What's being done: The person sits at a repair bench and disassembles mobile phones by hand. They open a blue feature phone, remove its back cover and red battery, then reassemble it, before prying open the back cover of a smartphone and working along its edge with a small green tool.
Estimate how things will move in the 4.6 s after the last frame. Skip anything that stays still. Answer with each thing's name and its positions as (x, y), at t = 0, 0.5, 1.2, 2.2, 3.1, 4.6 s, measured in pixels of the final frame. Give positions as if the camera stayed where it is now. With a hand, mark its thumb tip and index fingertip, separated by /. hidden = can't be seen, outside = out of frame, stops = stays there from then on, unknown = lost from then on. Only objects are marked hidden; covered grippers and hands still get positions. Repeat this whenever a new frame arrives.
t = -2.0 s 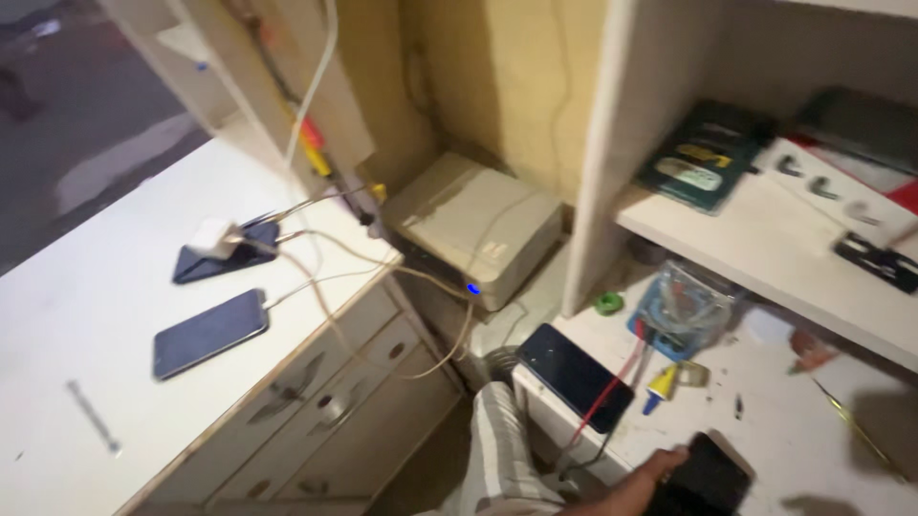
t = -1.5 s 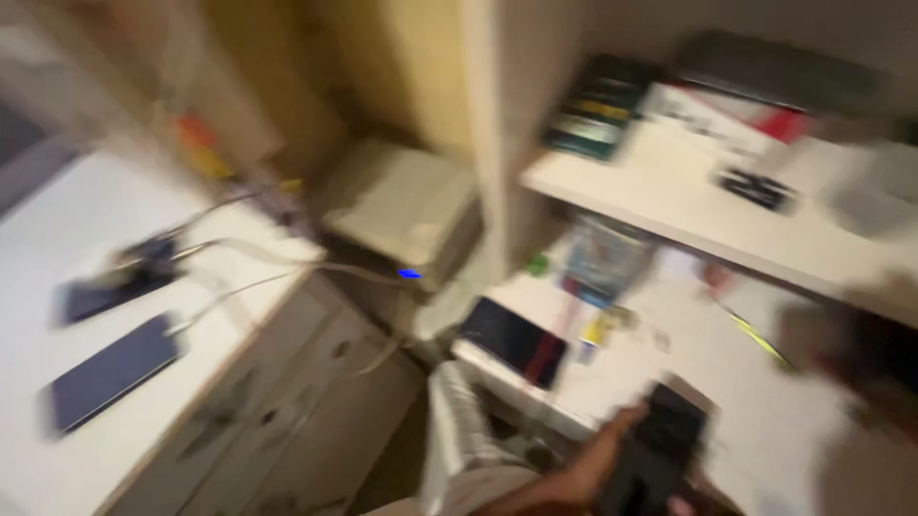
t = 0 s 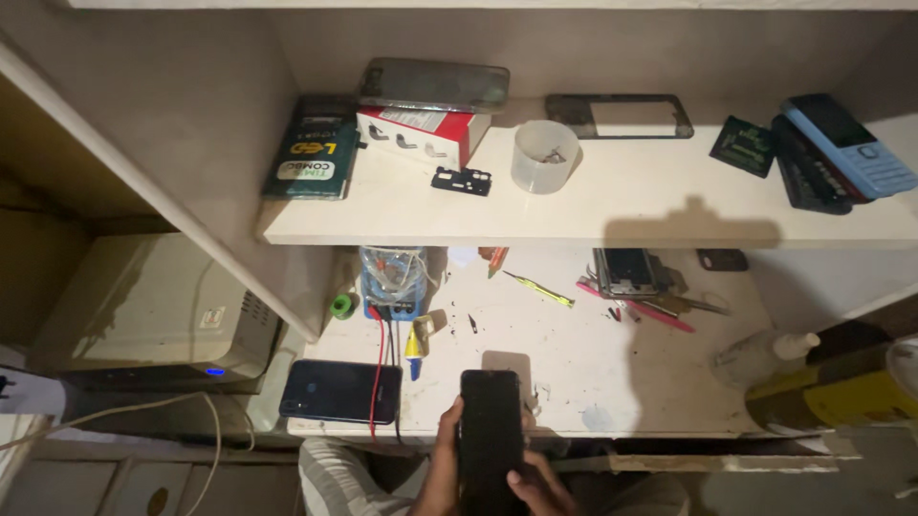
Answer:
rose-gold smartphone with black screen: (491, 437) (490, 442) (534, 426) (547, 425) (544, 424) (528, 426)
blue multimeter with test leads: (393, 280) (393, 280) (395, 273) (479, 264) (386, 272) (384, 282)
left hand: (456, 401)/(511, 405) (471, 403)/(496, 413) (440, 306)/(369, 270) (491, 295)/(444, 250) (424, 291)/(347, 264) (388, 373)/(386, 355)
right hand: (502, 458)/(496, 436) (494, 473)/(507, 430) (520, 468)/(532, 432) (538, 454)/(553, 420) (548, 467)/(556, 440) (534, 490)/(536, 452)

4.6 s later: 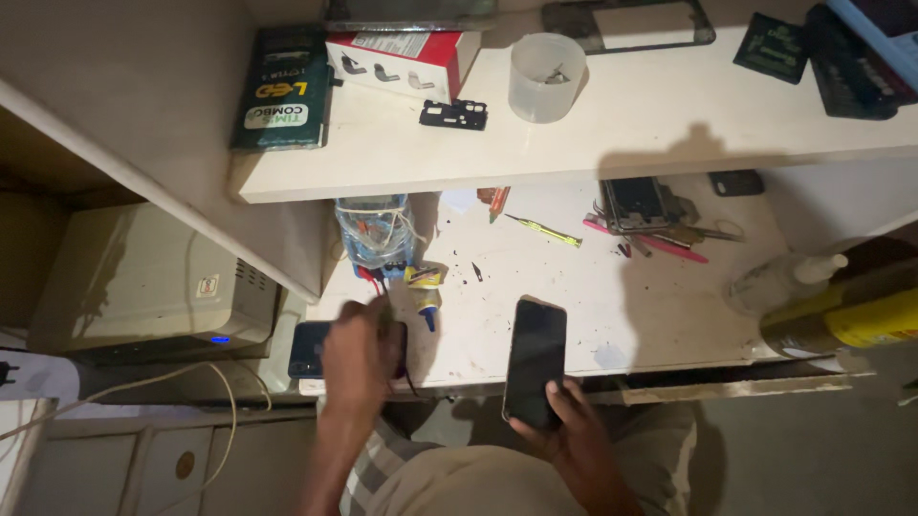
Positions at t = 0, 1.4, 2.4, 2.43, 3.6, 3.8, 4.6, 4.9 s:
rose-gold smartphone with black screen: (535, 364) (534, 344) (537, 350) (538, 350) (532, 319) (534, 318) (527, 316) (528, 313)
small green spool tool: hidden (547, 384) (575, 394) (573, 393) (586, 358) (584, 355) (583, 357) (582, 363)
left hand: (390, 325)/(386, 307) (556, 402)/(544, 363) (556, 379)/(498, 343) (554, 379)/(498, 344) (526, 378)/(518, 292) (525, 379)/(519, 292) (522, 386)/(518, 292) (520, 388)/(519, 292)
right hand: (544, 423)/(544, 388) (573, 387)/(563, 371) (588, 372)/(579, 372) (585, 373)/(576, 373) (573, 334)/(582, 319) stops

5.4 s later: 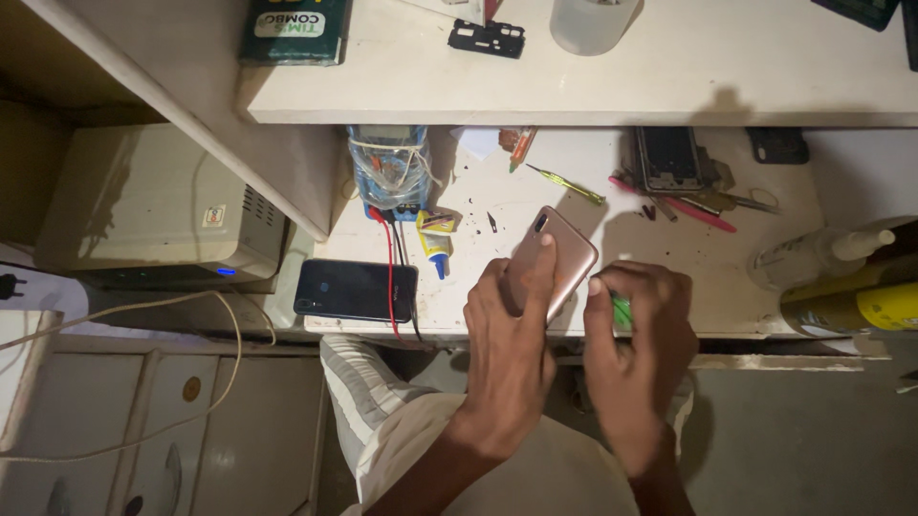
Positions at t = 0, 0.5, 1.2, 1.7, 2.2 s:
small green spool tool: (621, 311) (620, 318) (609, 324) (606, 317) (637, 321)
right hand: (596, 286)/(608, 278) (610, 292)/(599, 295) (608, 289)/(601, 294) (612, 288)/(606, 285) (603, 293)/(601, 295)

